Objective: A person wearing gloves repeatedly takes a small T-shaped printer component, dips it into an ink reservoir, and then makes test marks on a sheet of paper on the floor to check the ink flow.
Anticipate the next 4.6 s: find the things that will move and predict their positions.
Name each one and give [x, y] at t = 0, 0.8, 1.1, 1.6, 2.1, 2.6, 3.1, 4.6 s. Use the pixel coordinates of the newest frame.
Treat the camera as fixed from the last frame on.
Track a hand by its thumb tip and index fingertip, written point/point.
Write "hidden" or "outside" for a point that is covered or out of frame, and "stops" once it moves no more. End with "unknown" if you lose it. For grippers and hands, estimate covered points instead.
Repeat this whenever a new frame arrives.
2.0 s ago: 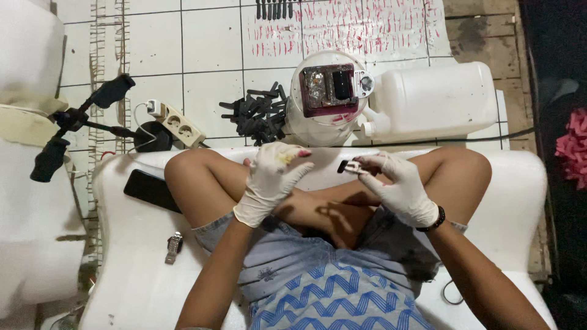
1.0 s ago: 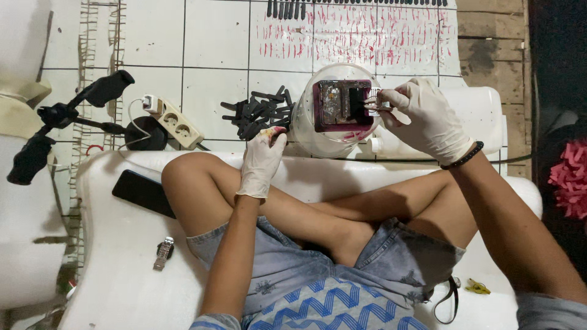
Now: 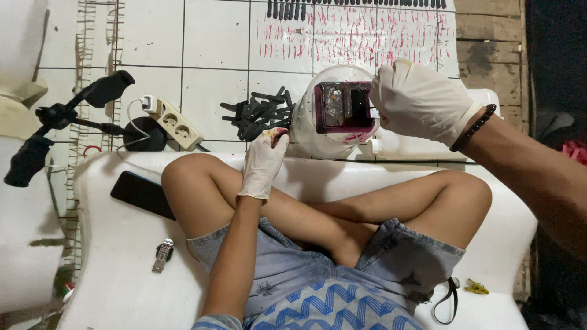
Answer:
metal binder clip: [377, 130] [379, 163] [359, 186] [362, 175] [353, 17] [318, 15] [316, 15] [422, 76]
small black rounded strip: hidden [368, 166] [346, 184] [349, 172] [343, 15] [311, 15] [307, 14] [313, 9]
left hand: [284, 136]/[287, 133] [333, 169]/[338, 166] [357, 189]/[352, 188] [360, 180]/[354, 173] [251, 76]/[254, 74] [247, 63]/[250, 61] [244, 62]/[248, 58] [271, 85]/[270, 82]
right hand: [387, 97]/[393, 93] [384, 163]/[376, 149] [363, 188]/[356, 176] [370, 182]/[367, 171] [359, 15]/[362, 21] [322, 15]/[328, 21] [321, 11]/[326, 16] [427, 84]/[428, 72]

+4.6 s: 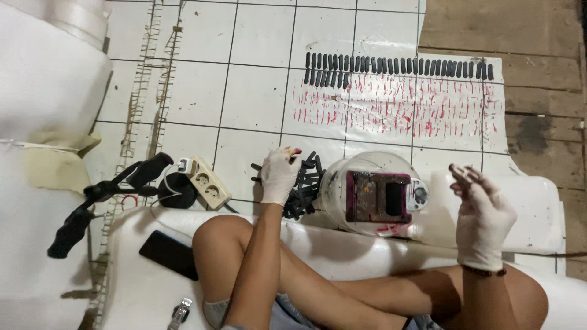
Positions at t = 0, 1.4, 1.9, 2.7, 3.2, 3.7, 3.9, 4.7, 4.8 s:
metal binder clip: [463, 173] [383, 288] [381, 294] [379, 290] [378, 296] [416, 211] stops
small black rounded strip: hidden [366, 288] [367, 291] [365, 288] [364, 292] [403, 208] [398, 206] hidden hidden
left hand: [300, 157]/[299, 152] [369, 303]/[362, 268] [371, 311]/[367, 277] [370, 309]/[365, 274] [375, 305]/[371, 289] [304, 202]/[302, 191] [301, 196]/[301, 186] stops
right hand: [469, 184]/[470, 169] [398, 294]/[398, 295] [392, 296]/[395, 306] [387, 291]/[390, 294] [380, 303]/[383, 286] [415, 212]/[420, 202] [416, 211]/[417, 203] [421, 217]/[434, 203] [422, 215]/[433, 203]

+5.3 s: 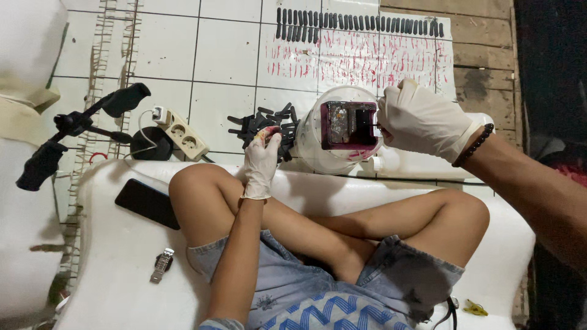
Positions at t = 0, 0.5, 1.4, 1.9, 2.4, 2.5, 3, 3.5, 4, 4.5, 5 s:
metal binder clip: [377, 126] [373, 153] [367, 193] [358, 208] [368, 213] [365, 214] [360, 217] [402, 164] [378, 125] [383, 121] [385, 126]
small black rounded strip: hidden hidden [366, 180] [356, 197] [349, 211] [348, 212] [347, 215] [391, 159] [367, 123] hidden hidden
left hand: [278, 134]/[278, 127] [279, 133]/[277, 126] [355, 198]/[349, 189] [352, 203]/[348, 199] [343, 202]/[339, 203] [345, 205]/[340, 204] [344, 215]/[339, 214] [298, 151]/[295, 142] [278, 136]/[280, 132] stops
right hand: [401, 116]/[402, 112] [391, 130]/[398, 108] [368, 199]/[369, 195] [356, 212]/[358, 209] [375, 216]/[378, 205] [372, 214]/[373, 204] [367, 221]/[366, 208] [398, 170]/[403, 165] [382, 129]/[384, 117] [391, 126]/[391, 115] [391, 135]/[405, 116]

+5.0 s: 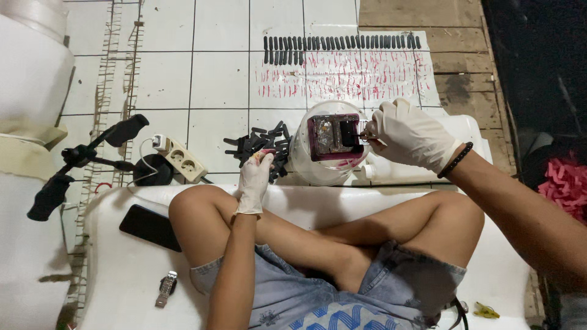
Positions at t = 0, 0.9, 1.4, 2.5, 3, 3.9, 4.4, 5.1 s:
metal binder clip: [365, 137] [379, 166] [356, 220] [319, 60] [313, 60] [311, 59] [340, 54] [376, 188]
small black rounded strip: hidden [371, 170] [345, 214] [313, 59] [308, 59] stops
left hand: [271, 155]/[272, 151] [297, 180]/[299, 176] [352, 220]/[346, 219] [248, 107]/[257, 105] [247, 105]/[253, 103] [247, 103]/[253, 100] [251, 105]/[255, 104] [272, 139]/[271, 137]
right hand: [371, 144]/[381, 126] [386, 167]/[383, 170] [356, 223]/[352, 210] [323, 61]/[327, 66] [316, 59]/[323, 65] [316, 57]/[322, 61] [346, 55]/[348, 50] [389, 190]/[379, 186]

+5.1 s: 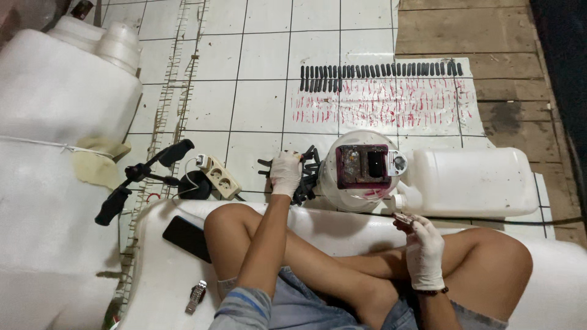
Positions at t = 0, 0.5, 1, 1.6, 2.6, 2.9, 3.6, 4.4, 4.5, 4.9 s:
metal binder clip: [404, 219] [406, 210] [407, 210] [371, 259] [371, 250] [367, 254] [370, 252] [369, 252] stops
left hand: [301, 162]/[300, 160] [301, 161]/[299, 158] [301, 160]/[298, 159] [352, 238]/[351, 236] [353, 246]/[350, 237] [356, 249]/[354, 243] [367, 265]/[362, 238] [367, 263]/[361, 236] [367, 263]/[361, 236] [360, 255]/[355, 244]
right hand: [417, 222]/[407, 217] [417, 213]/[415, 211] [420, 212]/[413, 209] [389, 259]/[368, 246] [381, 256]/[383, 251] [375, 257]/[376, 252] [380, 255]/[380, 256] [378, 254]/[381, 257] [379, 254]/[381, 256] [372, 258]/[372, 251]

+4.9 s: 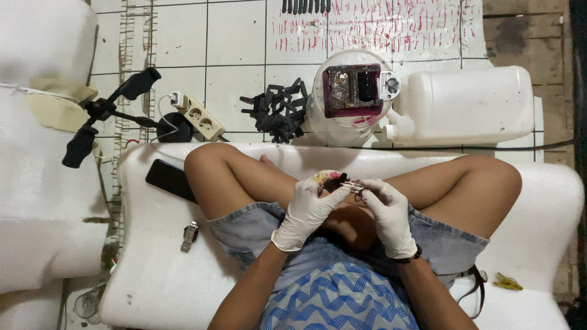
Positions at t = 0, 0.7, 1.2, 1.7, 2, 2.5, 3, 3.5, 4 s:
metal binder clip: [354, 187] [379, 84] [380, 84] [380, 84] [376, 86] [386, 106] [395, 125] [354, 181] [369, 176]
small black rounded strip: [342, 180] [367, 85] [367, 85] hidden hidden hidden [382, 125] [352, 169] [344, 174]
left hand: [348, 187]/[343, 177] [287, 106]/[289, 103] [292, 105]/[291, 101] [292, 105]/[292, 100] [292, 104]/[291, 100] [292, 103]/[291, 100] [306, 125]/[305, 123] [349, 174]/[343, 171] [340, 171]/[337, 169]
right hand: [361, 191]/[361, 184] [381, 89]/[384, 72] [392, 90]/[386, 78] [388, 91]/[394, 79] [392, 95]/[401, 79] [378, 91]/[386, 73] [403, 131]/[396, 116] [352, 186]/[353, 176] [374, 185]/[381, 172]

